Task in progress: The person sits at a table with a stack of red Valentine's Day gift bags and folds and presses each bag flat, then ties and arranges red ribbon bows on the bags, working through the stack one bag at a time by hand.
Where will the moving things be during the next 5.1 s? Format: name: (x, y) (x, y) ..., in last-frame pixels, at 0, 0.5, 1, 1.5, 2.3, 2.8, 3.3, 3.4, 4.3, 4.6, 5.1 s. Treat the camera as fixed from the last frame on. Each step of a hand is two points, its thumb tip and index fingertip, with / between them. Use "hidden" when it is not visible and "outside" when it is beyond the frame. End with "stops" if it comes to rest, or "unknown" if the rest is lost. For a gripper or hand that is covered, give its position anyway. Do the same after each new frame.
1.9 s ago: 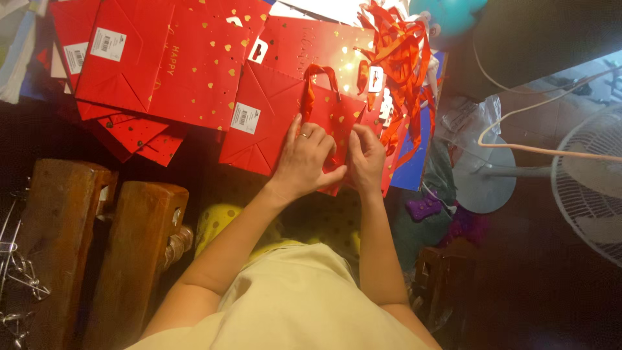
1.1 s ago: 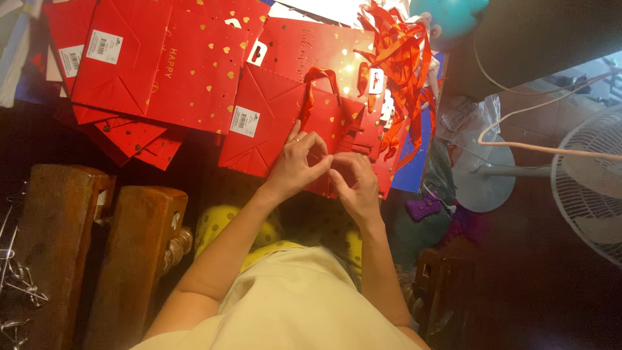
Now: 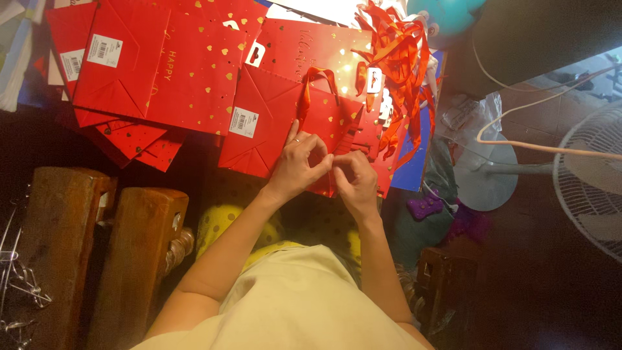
red ribbon handle: (310, 86) (310, 86) (310, 100) (348, 150) (366, 161) (365, 157) (357, 149) (357, 150) (357, 150) (356, 150) (396, 50)
left hand: (331, 157)/(321, 155) (332, 157)/(322, 155) (330, 157)/(320, 155) (331, 158)/(320, 154) (330, 158)/(319, 155) (330, 158)/(319, 156) (327, 169)/(330, 158) (326, 170)/(328, 160) (325, 169)/(322, 167) (334, 171)/(317, 161) (328, 163)/(321, 157)
right hand: (335, 167)/(336, 160) (337, 164)/(339, 160) (333, 168)/(336, 163) (332, 167)/(337, 156) (355, 152)/(357, 154) (340, 157)/(344, 156) (334, 168)/(338, 162) (335, 169)/(338, 162) (336, 173)/(335, 163) (340, 172)/(337, 161) (384, 52)/(406, 23)

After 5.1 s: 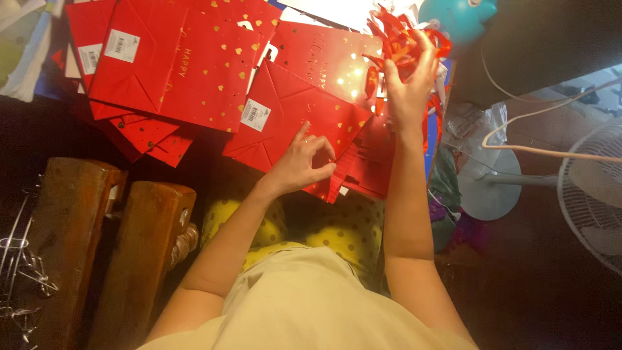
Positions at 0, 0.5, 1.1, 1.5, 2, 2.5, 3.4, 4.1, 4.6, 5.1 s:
red gift bag with barcode label: (296, 129) (297, 127) (333, 128) (203, 78) (187, 53) stops
red gift bag with white hang tag: (321, 70) (321, 70) (321, 70) (321, 70) (321, 70) (315, 79) (312, 101) (316, 107) (314, 107) (315, 102)
red ribbon handle: (371, 82) (371, 82) (371, 82) (371, 82) (371, 82) (371, 82) hidden (349, 134) (364, 123) (347, 129)
left hand: (334, 165)/(327, 159) (334, 164)/(328, 158) (329, 165)/(324, 161) (326, 174)/(317, 172) (303, 129)/(280, 92) (317, 119)/(310, 87) (324, 143)/(323, 121) (343, 130)/(334, 122) (346, 135)/(336, 135) (337, 135)/(327, 136)
right hand: (394, 58)/(416, 30) (352, 157)/(362, 136) (387, 171)/(403, 146) (290, 114)/(316, 59) (315, 127)/(337, 89) (311, 139)/(332, 101) (338, 136)/(348, 108) (353, 135)/(361, 122) (359, 144)/(357, 136) (356, 151)/(361, 129)

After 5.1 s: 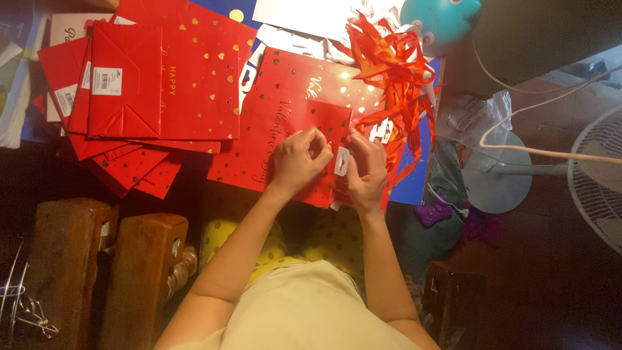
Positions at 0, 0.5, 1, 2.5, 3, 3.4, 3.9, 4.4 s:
red gift bag with white hang tag: (294, 126) (294, 125) (292, 125) (288, 136) stops
red ribbon handle: (335, 144) (336, 140) (334, 145) (323, 155) (323, 163) (351, 150) (349, 153) (343, 156)
left hand: (329, 146)/(320, 148) (332, 147)/(323, 149) (333, 149)/(323, 148) (320, 153)/(316, 154) (325, 160)/(316, 161) (332, 166)/(336, 154) (331, 155)/(328, 154) (338, 163)/(335, 155)
right hand: (350, 160)/(353, 138) (338, 151)/(344, 138) (333, 152)/(338, 143) (345, 152)/(345, 155) (336, 171)/(341, 172) (373, 158)/(371, 160) (363, 155)/(364, 153) (352, 159)/(357, 157)

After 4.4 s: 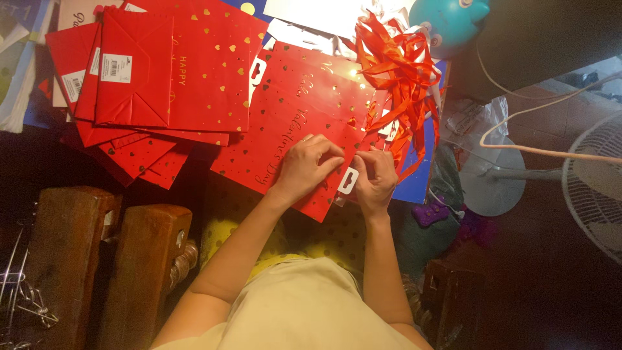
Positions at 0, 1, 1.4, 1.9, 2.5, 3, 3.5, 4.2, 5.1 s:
red ribbon handle: (350, 152) (329, 150) (327, 147) (330, 155) (327, 154) (326, 152) (325, 148) (317, 154) (318, 148)
left hand: (342, 160)/(338, 153) (336, 149)/(329, 141) (328, 138)/(324, 138) (339, 154)/(330, 152) (327, 142)/(322, 141) (330, 146)/(324, 146) (323, 136)/(319, 137) (335, 150)/(327, 149) (333, 138)/(331, 137)
right hand: (354, 158)/(360, 155) (348, 160)/(351, 156) (349, 160)/(351, 154) (350, 160)/(352, 154) (349, 160)/(350, 154) (348, 160)/(348, 151) (348, 161)/(350, 155) stops

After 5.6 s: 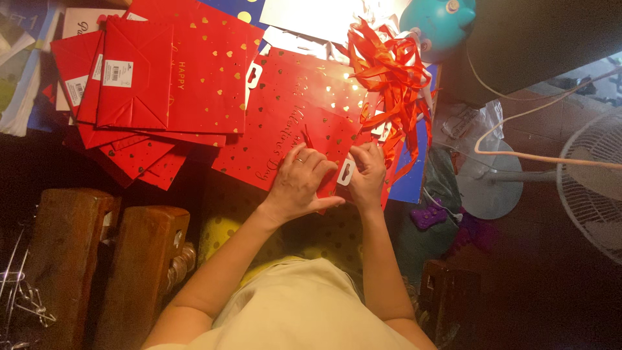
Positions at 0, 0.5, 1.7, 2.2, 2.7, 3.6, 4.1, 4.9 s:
red ribbon handle: (308, 142) (320, 153) (321, 150) (323, 153) (326, 156) (345, 164) (339, 171) (347, 172)
left hand: (339, 197)/(332, 166) (336, 155)/(324, 154) (329, 166)/(316, 170) (329, 168)/(316, 171) (330, 167)/(318, 168) stops
right hand: (344, 157)/(348, 150) (341, 159)/(342, 150) (338, 173)/(342, 166) (341, 167)/(344, 165) (330, 174)/(334, 168) (346, 165)/(351, 163) (341, 175)/(336, 168) (338, 173)/(343, 162)

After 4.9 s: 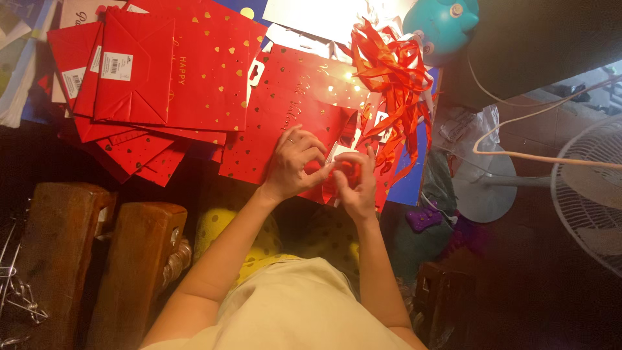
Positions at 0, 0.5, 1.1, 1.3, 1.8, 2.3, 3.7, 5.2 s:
red ribbon handle: (345, 172) (343, 176) (345, 181) (347, 181) (348, 181) (348, 181) (346, 179) (345, 185)
left hand: (331, 167)/(319, 166) (332, 165)/(319, 164) (324, 175)/(325, 165) stops
right hand: (337, 173)/(342, 162) (331, 176)/(337, 167) (331, 175)/(337, 170) (335, 175)/(338, 169) (333, 175)/(338, 170) (336, 177)/(340, 168) (337, 173)/(341, 172) (336, 177)/(334, 173)

